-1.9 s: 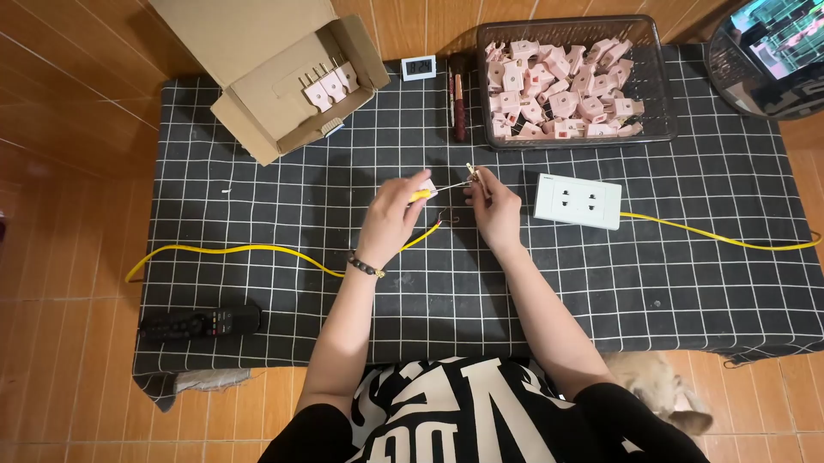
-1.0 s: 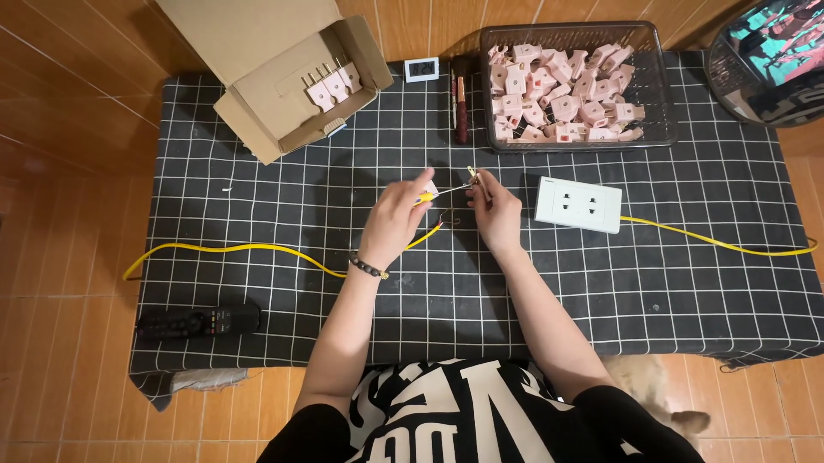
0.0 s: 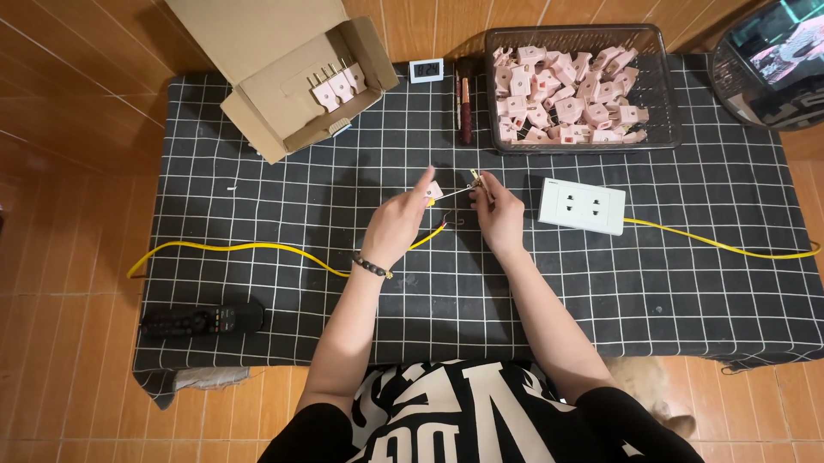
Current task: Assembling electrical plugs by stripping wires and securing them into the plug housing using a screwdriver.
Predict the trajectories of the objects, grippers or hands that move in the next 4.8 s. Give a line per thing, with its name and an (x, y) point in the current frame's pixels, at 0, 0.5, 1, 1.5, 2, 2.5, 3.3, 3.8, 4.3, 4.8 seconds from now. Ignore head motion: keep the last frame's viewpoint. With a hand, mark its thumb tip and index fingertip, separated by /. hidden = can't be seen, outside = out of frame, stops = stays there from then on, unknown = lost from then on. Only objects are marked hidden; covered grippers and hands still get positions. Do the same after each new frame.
yellow and blue screwdriver: (433, 201) (389, 180) (386, 180) (389, 193) (389, 193) (389, 193) (389, 193) (389, 193) (389, 193) (395, 187)
pink plug body with prongs: (480, 183) (502, 174) (479, 186) (469, 188) (502, 177) (482, 182) (461, 197) (459, 202) (459, 205) (472, 189)
left hand: (423, 204)/(432, 172) (396, 177)/(389, 158) (388, 183)/(384, 172) (461, 211)/(460, 207) (467, 213)/(465, 209) (458, 205)/(463, 201) (440, 195)/(449, 192) (440, 196)/(449, 196) (439, 197)/(446, 197) (405, 199)/(401, 174)
right hand: (479, 189)/(482, 171) (503, 173)/(503, 162) (477, 186)/(474, 177) (472, 185)/(468, 174) (504, 173)/(500, 167) (480, 182)/(478, 169) (455, 210)/(452, 186) (450, 215)/(445, 192) (452, 213)/(446, 195) (465, 193)/(465, 179)

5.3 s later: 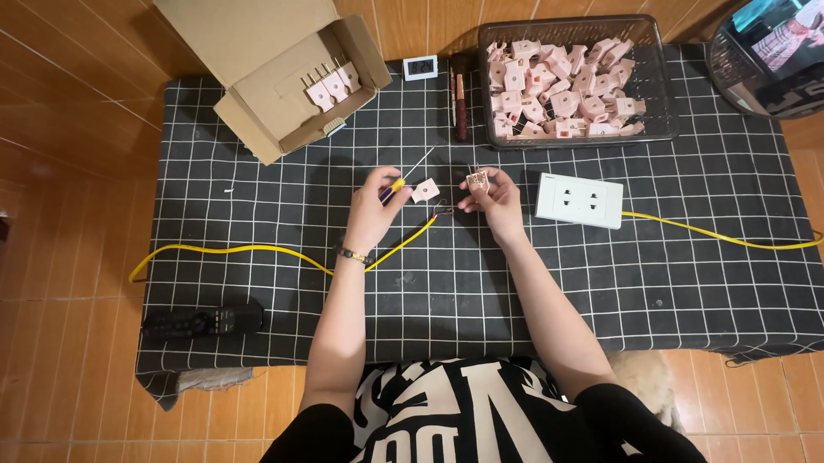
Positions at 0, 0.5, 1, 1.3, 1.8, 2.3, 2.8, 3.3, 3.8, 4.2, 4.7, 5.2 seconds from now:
yellow and blue screwdriver: (399, 184) (421, 196) (422, 197) (425, 197) (430, 196) (430, 198) (432, 197) (433, 197) (428, 195) (427, 197) (415, 198) (378, 181)
left hand: (408, 185)/(399, 170) (422, 202)/(426, 190) (422, 203)/(427, 193) (420, 194)/(418, 189) (434, 201)/(434, 184) (430, 204)/(444, 181) (429, 198)/(424, 169) (436, 204)/(447, 183) (426, 199)/(438, 176) (432, 203)/(434, 176) (422, 198)/(424, 181) (416, 197)/(418, 176)

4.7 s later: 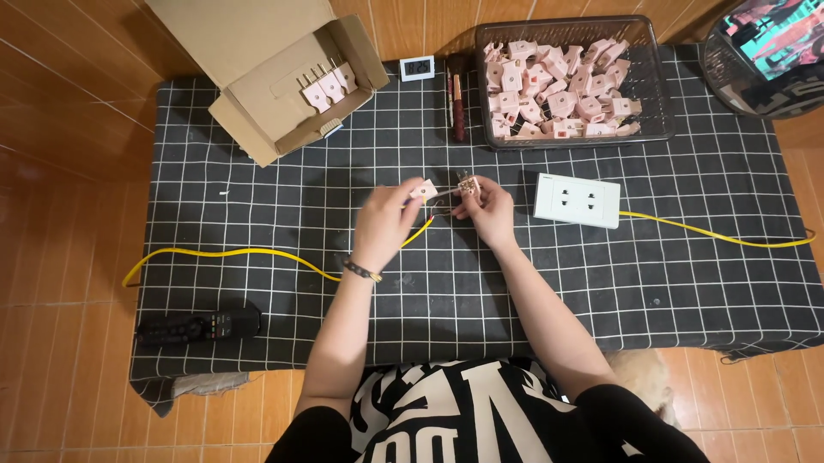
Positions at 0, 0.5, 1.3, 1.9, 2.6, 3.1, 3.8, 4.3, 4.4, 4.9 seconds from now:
yellow and blue screwdriver: (416, 201) (377, 185) stops
pink plug body with prongs: (470, 186) (484, 180) (459, 186) (453, 197) (494, 173) (491, 171) (480, 172) (453, 191) stops
pink plug cover: (424, 190) (424, 190) (445, 194) (452, 197) (496, 171) (495, 169) (483, 170) (454, 190) stops
left hand: (421, 200)/(422, 182) (415, 198)/(416, 177) (446, 210)/(445, 182) (451, 210)/(452, 189) (449, 206)/(455, 192) (465, 214)/(469, 202) (464, 210)/(462, 209) (441, 192)/(446, 187) stops
right hand: (464, 193)/(464, 178) (478, 181)/(477, 170) (472, 182)/(456, 174) (460, 194)/(443, 184) (492, 170)/(483, 171) (487, 170)/(485, 167) (475, 177)/(477, 168) (449, 198)/(449, 184) stops

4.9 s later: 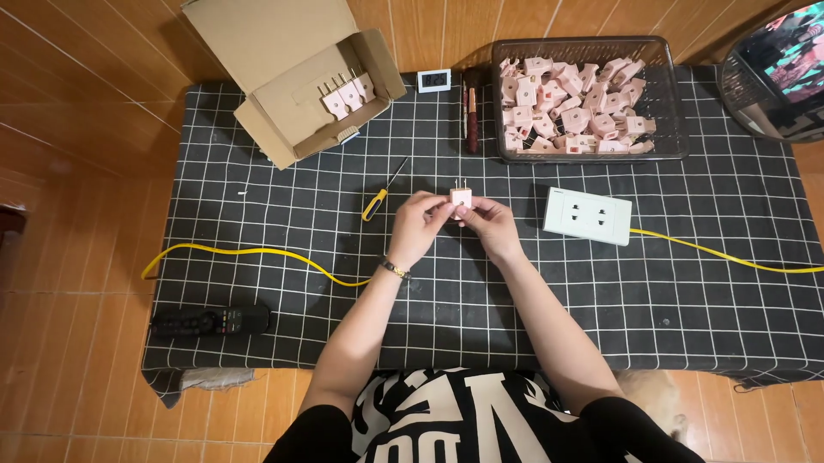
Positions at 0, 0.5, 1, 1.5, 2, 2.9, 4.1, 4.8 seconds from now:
yellow and blue screwdriver: (382, 194) (398, 188) (438, 205) (438, 209) (437, 206) stops
pink plug body with prongs: (461, 199) (486, 185) (486, 185) (485, 185) (485, 189) stops
pink plug cover: (461, 198) (486, 185) (486, 185) (484, 185) (482, 189) stops
left hand: (453, 207)/(450, 201) (389, 189)/(393, 180) (440, 210)/(439, 202) (441, 215)/(441, 206) (440, 213)/(441, 199) (429, 201)/(428, 182) (424, 203)/(425, 178) (423, 204)/(422, 176)
right hand: (454, 206)/(456, 197) (478, 194)/(480, 186) (478, 194)/(482, 186) (474, 195)/(484, 189) (472, 197)/(485, 193) stops

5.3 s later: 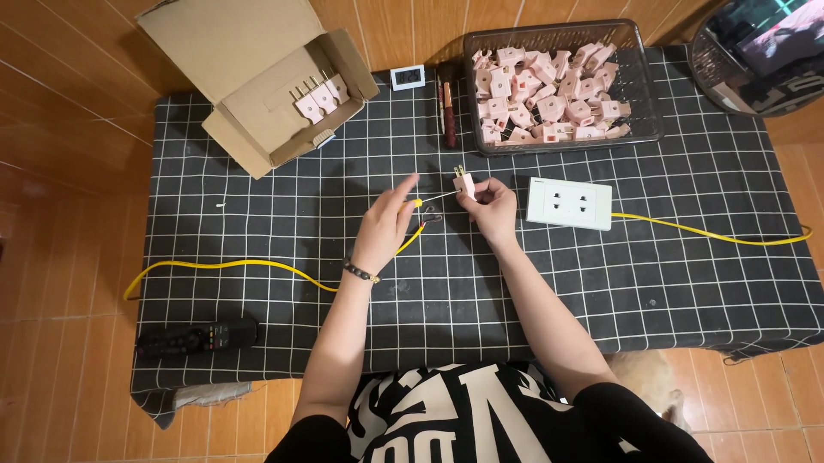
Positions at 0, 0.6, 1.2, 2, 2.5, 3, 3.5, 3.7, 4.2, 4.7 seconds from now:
yellow and blue screwdriver: (417, 203) (415, 201) (375, 192) (375, 192) (375, 192) (383, 196) (378, 196) (372, 190) (402, 197) (414, 206)
pink plug body with prongs: (465, 185) (467, 187) (434, 201) (295, 117) stops
pink plug cover: (462, 185) (465, 187) (434, 201) (295, 117) stops
pink two-pin plug: hidden hidden hidden hidden hidden hidden hidden (553, 99) (463, 187) (459, 186)
left hand: (409, 203)/(415, 175) (412, 210)/(433, 194) (429, 209)/(422, 186) (290, 114)/(283, 113) (298, 122)/(271, 97) (384, 204)/(385, 192) (376, 203)/(375, 179) (370, 196)/(369, 179) (405, 202)/(398, 185) (414, 215)/(415, 204)
right hand: (457, 196)/(468, 192) (460, 195)/(471, 191) (434, 213)/(439, 193) (443, 204)/(443, 193) (440, 206)/(439, 197) (462, 189)/(460, 184) (563, 110)/(547, 90) (568, 108)/(556, 91) (474, 186)/(454, 179) (470, 188)/(453, 177)

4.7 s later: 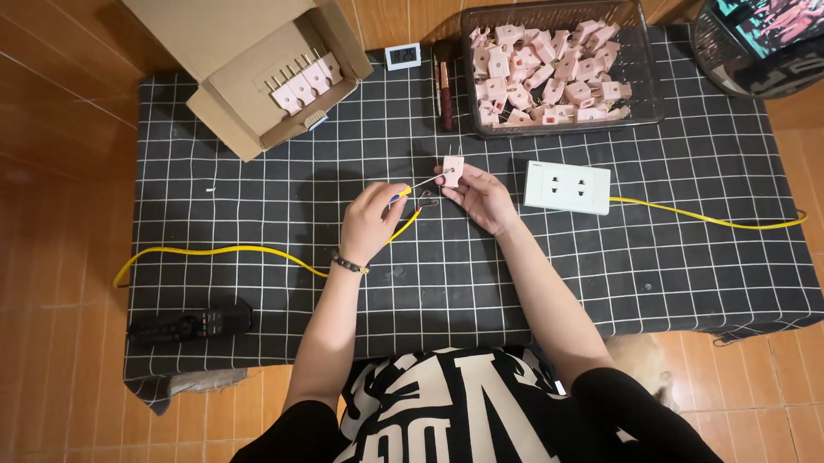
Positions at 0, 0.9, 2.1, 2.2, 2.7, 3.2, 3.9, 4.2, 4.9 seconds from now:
left hand: (406, 199)/(406, 188) (399, 196)/(399, 191) (389, 191)/(395, 185) (380, 185)/(392, 188) (397, 198)/(393, 174) (387, 192)/(392, 181) (385, 189)/(391, 178) (392, 194)/(390, 172) (392, 192)/(392, 175)

